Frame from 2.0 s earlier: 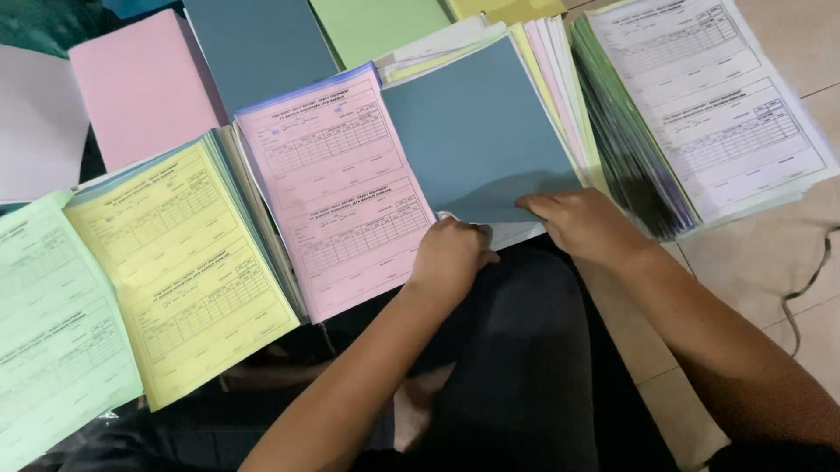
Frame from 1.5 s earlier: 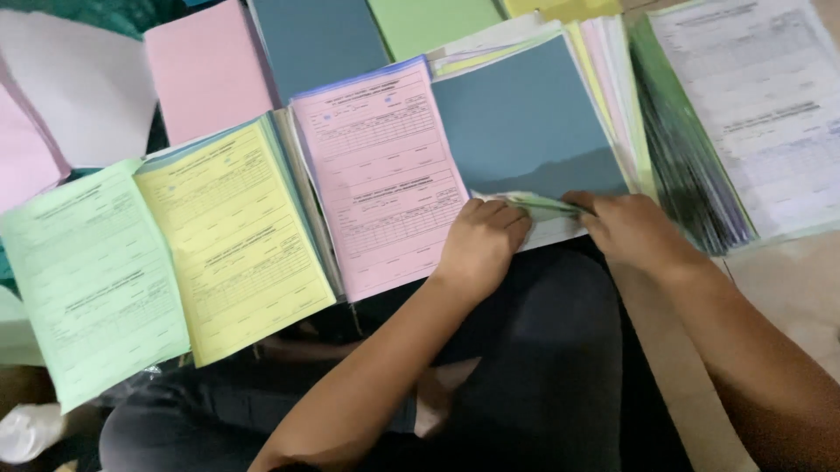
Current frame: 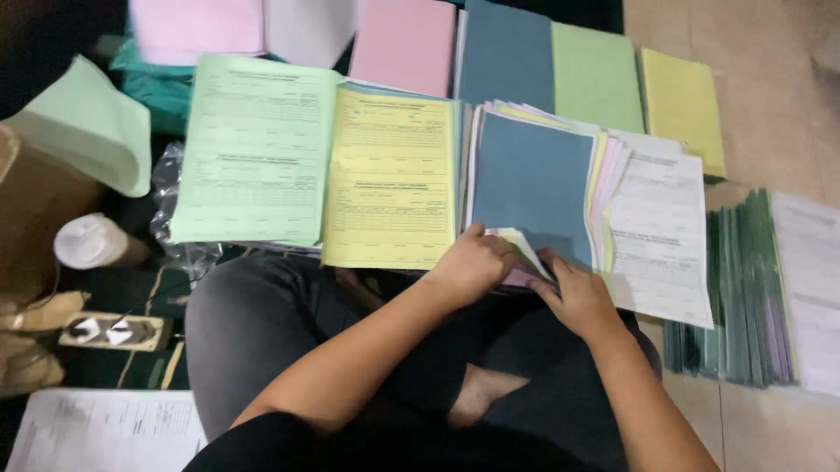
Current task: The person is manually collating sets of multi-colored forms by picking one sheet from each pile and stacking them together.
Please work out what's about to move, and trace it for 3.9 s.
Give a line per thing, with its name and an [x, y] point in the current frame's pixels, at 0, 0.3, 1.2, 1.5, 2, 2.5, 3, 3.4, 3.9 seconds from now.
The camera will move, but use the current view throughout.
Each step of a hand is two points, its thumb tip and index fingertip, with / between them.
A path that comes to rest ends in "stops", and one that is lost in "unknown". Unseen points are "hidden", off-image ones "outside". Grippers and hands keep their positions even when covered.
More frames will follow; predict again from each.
collated stack of multi-colored forms with blue cover: [541, 190] [544, 181] [380, 180] [376, 174] [242, 116] [287, 150] [737, 176] [643, 235] [656, 235]
left hand: [507, 265]/[507, 265] [407, 261]/[394, 238] [362, 255]/[355, 250] [328, 229]/[327, 231] [219, 251]/[218, 235] [258, 186]/[267, 186] [623, 317]/[602, 300] [600, 317]/[591, 316] [586, 312]/[583, 304]
right hand: [543, 283]/[543, 256] [586, 224]/[599, 215] [401, 259]/[394, 241] [428, 249]/[440, 240] [277, 187]/[262, 176] [308, 174]/[326, 184] [773, 228]/[774, 205] [638, 302]/[625, 292] [645, 304]/[638, 303]

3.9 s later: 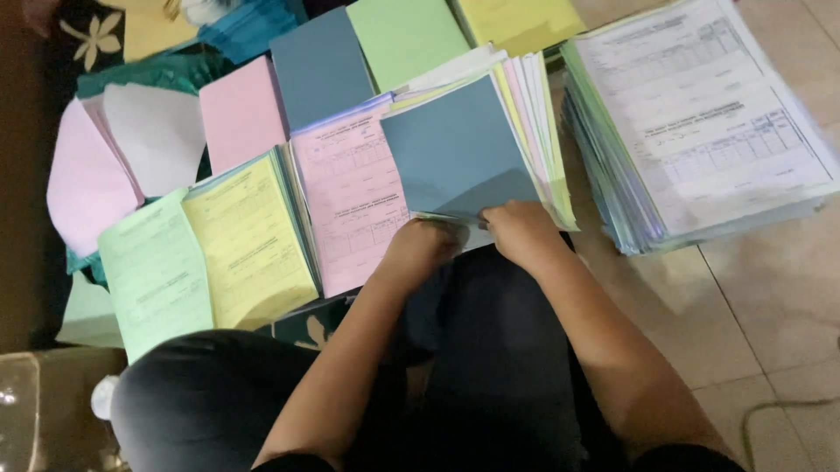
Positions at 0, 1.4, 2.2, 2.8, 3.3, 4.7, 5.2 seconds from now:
collated stack of multi-colored forms with blue cover: [470, 147] [349, 177] [344, 191] [237, 242] [247, 225] [394, 52] [494, 122]
left hand: [453, 256]/[451, 248] [366, 275]/[360, 273] [321, 276]/[319, 278] [259, 326]/[253, 324] [174, 333]/[165, 327] [483, 226]/[478, 219] [506, 248]/[488, 233]
right hand: [492, 220]/[493, 221] [399, 246]/[386, 234] [424, 246]/[432, 229] [288, 293]/[278, 286] [279, 242]/[294, 224] [447, 80]/[441, 68] [540, 203]/[526, 192]

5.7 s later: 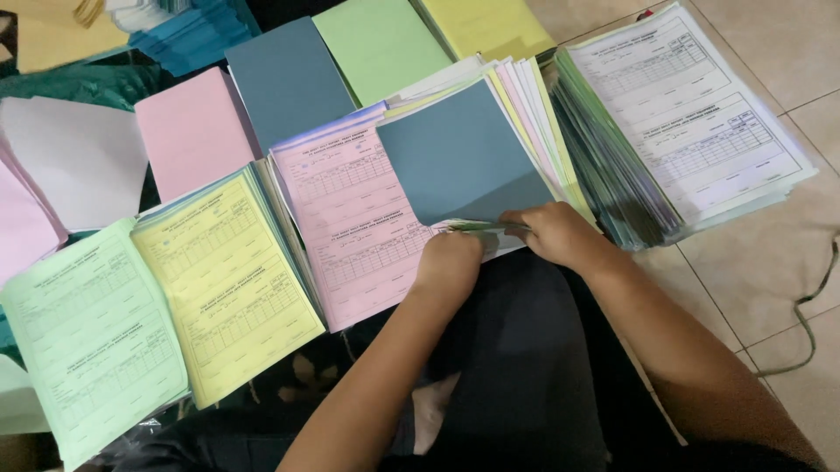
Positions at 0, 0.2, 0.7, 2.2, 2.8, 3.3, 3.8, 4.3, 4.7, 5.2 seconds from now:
collated stack of multi-colored forms with blue cover: [470, 151] [467, 158] [467, 157] [354, 217] [346, 214] [209, 303] [144, 288] [70, 357] [182, 267] [496, 136]
left hand: [471, 253]/[464, 258] [465, 253]/[468, 262] [473, 254]/[471, 258] [373, 320]/[371, 317] [284, 361]/[268, 348] [242, 395]/[240, 394] [154, 442]/[135, 424] [101, 462]/[103, 457] [245, 435]/[237, 420] [525, 260]/[511, 252]
right hand: [515, 226]/[513, 224] [510, 238]/[508, 222] [505, 245]/[508, 226] [409, 292]/[399, 269] [414, 253]/[427, 240] [277, 355]/[259, 348] [175, 307]/[187, 282] [143, 412]/[139, 398] [257, 257]/[273, 247] [550, 174]/[523, 165]

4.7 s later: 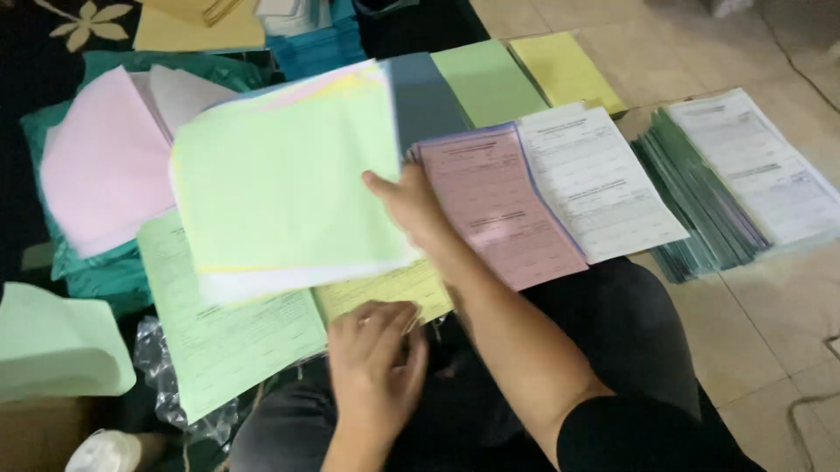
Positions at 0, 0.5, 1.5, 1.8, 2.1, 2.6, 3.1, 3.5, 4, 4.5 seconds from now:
collated stack of multi-colored forms with blue cover: [291, 184] [598, 94] [618, 88] [486, 160] [463, 170] [306, 186] [296, 241] [115, 226] [158, 266] [454, 141]
left hand: [403, 326]/[405, 306] [584, 216]/[573, 209] [509, 248]/[494, 231] [490, 269]/[485, 265] [478, 248]/[475, 254] [357, 334]/[338, 317] [295, 323]/[289, 319] [224, 391]/[208, 370] [160, 351]/[153, 348] [341, 203]/[336, 205]
right hand: [373, 180]/[376, 177] [640, 129]/[616, 122] [672, 131]/[667, 109] [540, 212]/[516, 204] [524, 236]/[518, 219] [385, 254]/[361, 249] [379, 275]/[387, 265] [232, 261]/[207, 257] [226, 323]/[221, 303] [557, 109]/[530, 121]

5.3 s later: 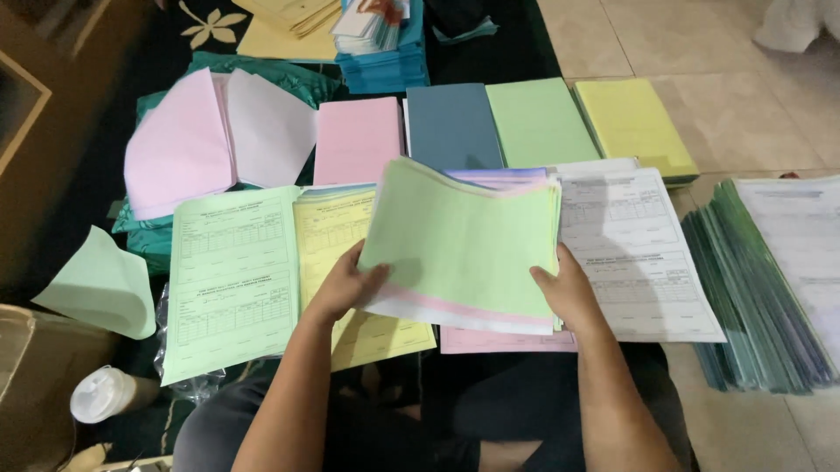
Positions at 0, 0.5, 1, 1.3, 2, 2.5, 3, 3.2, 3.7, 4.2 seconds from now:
collated stack of multi-colored forms with blue cover: [465, 245] [479, 236] [473, 229] [472, 232] [479, 229] [491, 234] [468, 251] [482, 222] [483, 242] [491, 213]
left hand: [379, 267]/[378, 242] [381, 272]/[387, 225] [396, 241]/[365, 216] [391, 252]/[404, 215] [397, 253]/[384, 233] [380, 275]/[364, 229] [407, 270]/[422, 239] [382, 264]/[389, 235] [408, 255]/[378, 239] [378, 269]/[376, 246]
right hand: [532, 267]/[544, 246] [550, 275]/[566, 221] [538, 253]/[562, 232] [533, 261]/[540, 229] [535, 262]/[560, 245] [578, 276]/[583, 251] [523, 266]/[525, 247] [556, 264]/[556, 249] [551, 260]/[571, 237] [585, 275]/[588, 239]

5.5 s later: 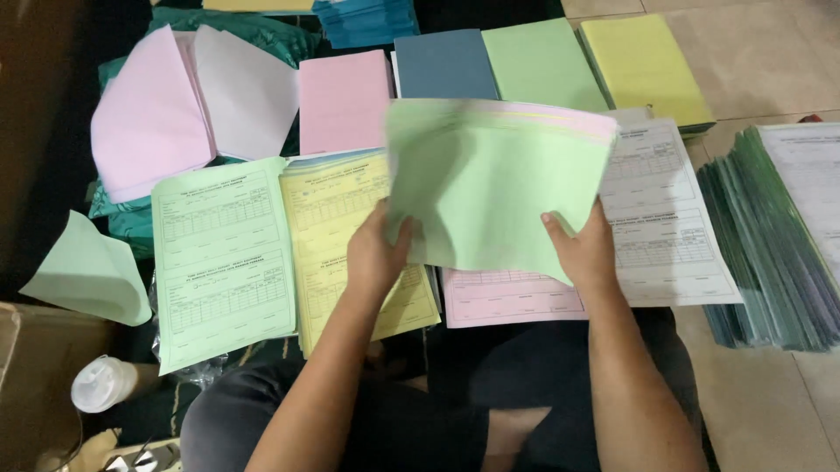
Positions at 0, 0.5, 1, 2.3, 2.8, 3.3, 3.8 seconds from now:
collated stack of multi-colored forms with blue cover: [496, 190] [484, 191] [470, 205] [486, 225] [481, 206] [488, 194] [471, 234]
left hand: [407, 224]/[398, 198] [378, 241]/[359, 199] [406, 232]/[424, 202] [370, 238]/[340, 185] [374, 228]/[366, 205] [378, 233]/[375, 208] [348, 227]/[376, 210]
right hand: [548, 218]/[567, 197] [590, 219]/[599, 177] [527, 227]/[521, 211] [583, 226]/[623, 182] [567, 218]/[579, 199] [572, 230]/[580, 194] [588, 223]/[562, 220]

